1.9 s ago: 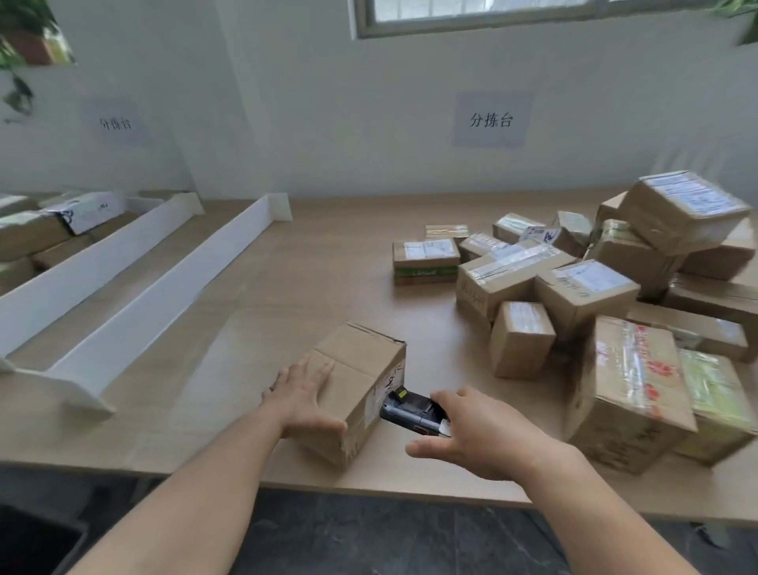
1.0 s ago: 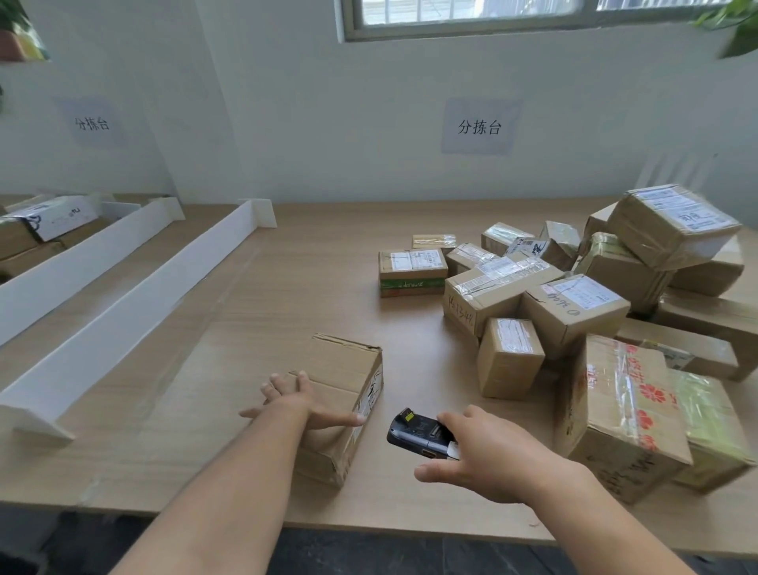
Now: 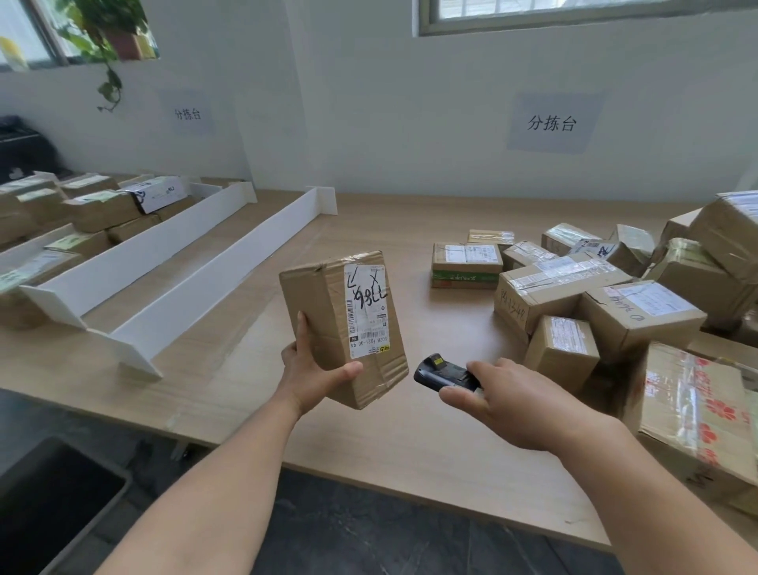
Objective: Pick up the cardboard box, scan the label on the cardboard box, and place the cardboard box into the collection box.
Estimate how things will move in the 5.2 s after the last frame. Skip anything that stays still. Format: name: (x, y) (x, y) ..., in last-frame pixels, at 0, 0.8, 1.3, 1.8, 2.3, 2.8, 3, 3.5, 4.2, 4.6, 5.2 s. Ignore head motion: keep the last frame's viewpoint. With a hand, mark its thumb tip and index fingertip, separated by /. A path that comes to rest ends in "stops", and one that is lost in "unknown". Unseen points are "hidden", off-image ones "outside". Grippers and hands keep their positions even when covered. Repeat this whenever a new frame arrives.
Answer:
black handheld barcode scanner: (445, 376) (451, 419) (453, 425) (406, 431) (166, 469) outside outside outside outside outside outside
cardboard box with handwritten label: (345, 328) (338, 309) (333, 313) (286, 338) (33, 394) outside outside outside outside stops
left hand: (361, 364)/(301, 310) (354, 359)/(289, 290) (348, 364)/(282, 292) (301, 386)/(220, 320) (38, 434)/outside outside outside outside outside outside outside
right hand: (437, 386)/(464, 384) (446, 426)/(476, 433) (445, 437)/(483, 441) (390, 456)/(411, 430) (143, 503)/(187, 465) outside outside outside outside outside outside

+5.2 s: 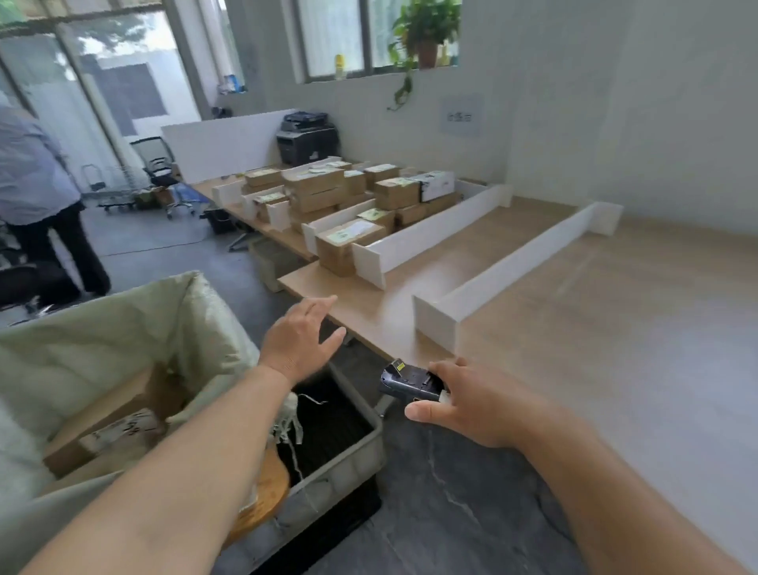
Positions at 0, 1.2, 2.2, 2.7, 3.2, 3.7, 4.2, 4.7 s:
black handheld barcode scanner: (412, 383) outside outside outside outside outside outside outside
long cardboard box with picture label: outside outside outside outside (737, 381) outside (751, 417) (746, 338)
left hand: (351, 330)/(342, 295) outside outside outside (685, 426)/(660, 340) (718, 411)/(693, 380) (718, 431)/(688, 384) (715, 368)/(677, 330)
right hand: (412, 409)/(439, 391) outside outside outside outside outside outside outside

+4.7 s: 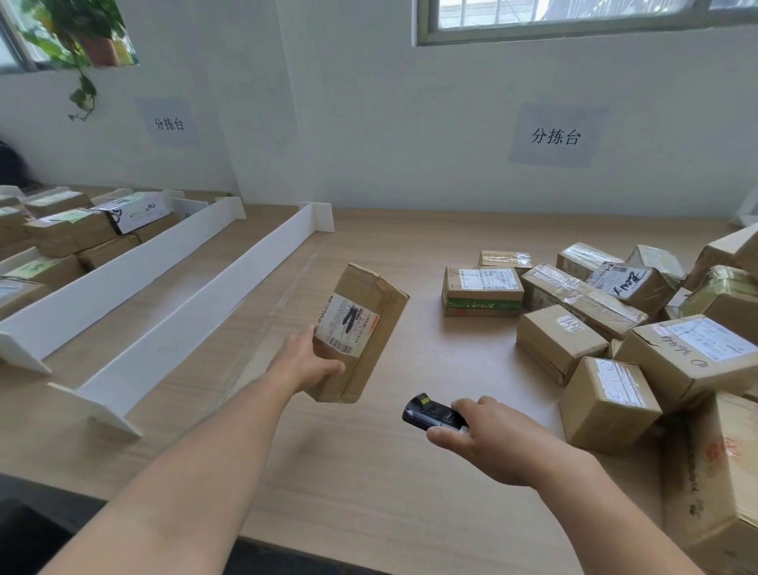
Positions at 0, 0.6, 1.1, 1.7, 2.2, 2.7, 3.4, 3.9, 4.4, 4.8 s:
black handheld barcode scanner: (435, 416) (428, 437) (433, 436) (367, 440) outside outside outside outside outside outside
long cardboard box with picture label: (356, 333) (340, 333) (341, 334) (252, 399) outside outside hidden outside stops
left hand: (345, 368)/(326, 335) (326, 368)/(305, 335) (329, 368)/(304, 333) (249, 451)/(182, 424) outside unknown
right hand: (427, 424)/(453, 423) (423, 443)/(453, 448) (426, 448)/(457, 447) (359, 472)/(369, 425) outside/(83, 530) outside outside outside outside outside/(18, 473)

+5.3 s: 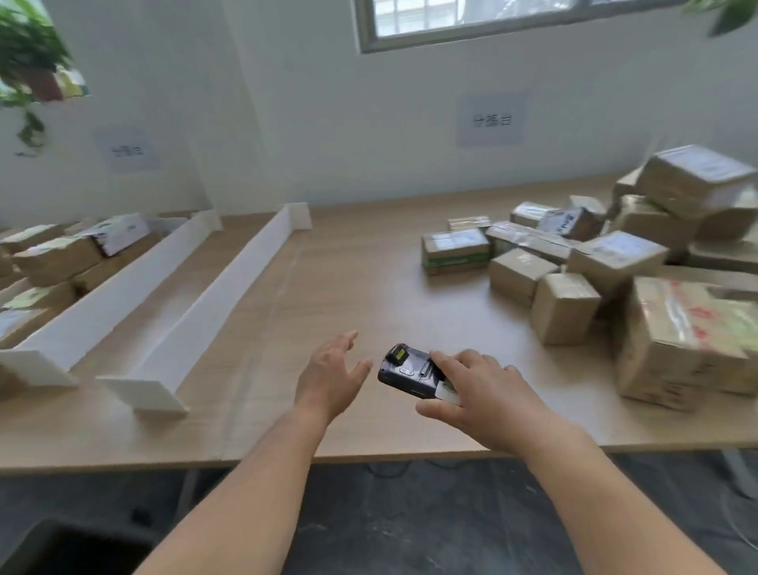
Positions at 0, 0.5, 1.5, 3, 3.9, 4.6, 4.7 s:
black handheld barcode scanner: (413, 372) (517, 310) (473, 257) (508, 315) (485, 328) (487, 338) (487, 338)
small cardboard box with green tape: (455, 250) (455, 250) (457, 247) (430, 291) (379, 295) stops
left hand: (372, 353)/(358, 324) (459, 293)/(442, 263) (442, 261)/(432, 227) (431, 308)/(407, 296) (378, 318)/(355, 300) stops
right hand: (419, 392)/(430, 341) (516, 323)/(531, 287) (471, 261)/(484, 246) (505, 316)/(521, 314) (482, 330)/(506, 339) (483, 342)/(506, 348) (482, 343)/(506, 347)

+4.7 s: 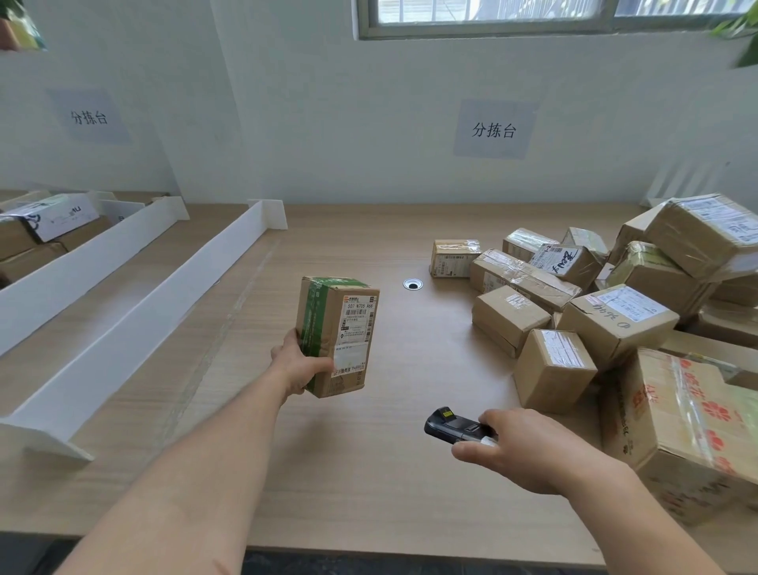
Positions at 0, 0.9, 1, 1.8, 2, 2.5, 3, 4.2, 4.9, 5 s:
black handheld barcode scanner: (457, 428) (300, 473) (231, 511) hidden hidden outside outside outside outside outside
small cardboard box with green tape: (338, 334) (123, 429) (10, 482) hidden hidden hidden hidden hidden hidden hidden
cardboard box with red-printed tape: (678, 429) (678, 429) (678, 429) (678, 429) (678, 429) (678, 429) (678, 429) (678, 429) (678, 429) (663, 416)
left hand: (332, 365)/(307, 335) (147, 480)/(22, 449) (73, 523)/outside unknown
right hand: (450, 440)/(481, 440) (286, 511)/(294, 454) (222, 553)/(241, 482) unknown

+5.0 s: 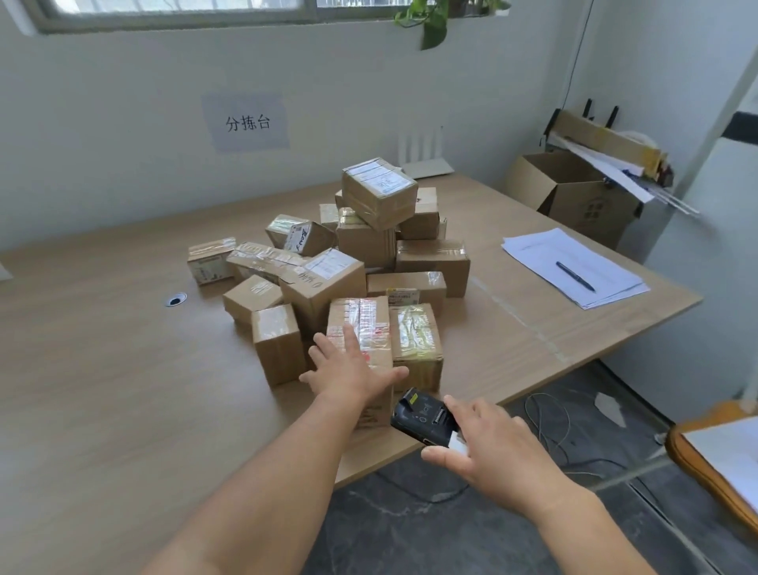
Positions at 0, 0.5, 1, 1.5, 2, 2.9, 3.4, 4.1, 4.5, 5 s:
black handheld barcode scanner: (426, 420) (368, 430) (261, 475) (248, 460) (226, 489) (235, 513) (190, 548) outside hidden hidden
cardboard box with red-printed tape: (360, 349) (316, 400) (239, 464) (171, 436) (109, 461) (73, 455) (12, 512) hidden hidden hidden
left hand: (405, 368)/(344, 323) (325, 440)/(282, 380) (245, 470)/(188, 428) (166, 475)/(76, 426) (99, 510)/outside (68, 506)/outside (6, 563)/outside unknown
right hand: (421, 447)/(440, 389) (359, 456)/(373, 397) (251, 507)/(274, 429) (231, 492)/(270, 436) (210, 509)/(246, 466) (219, 535)/(267, 499) outside/(217, 533) unknown

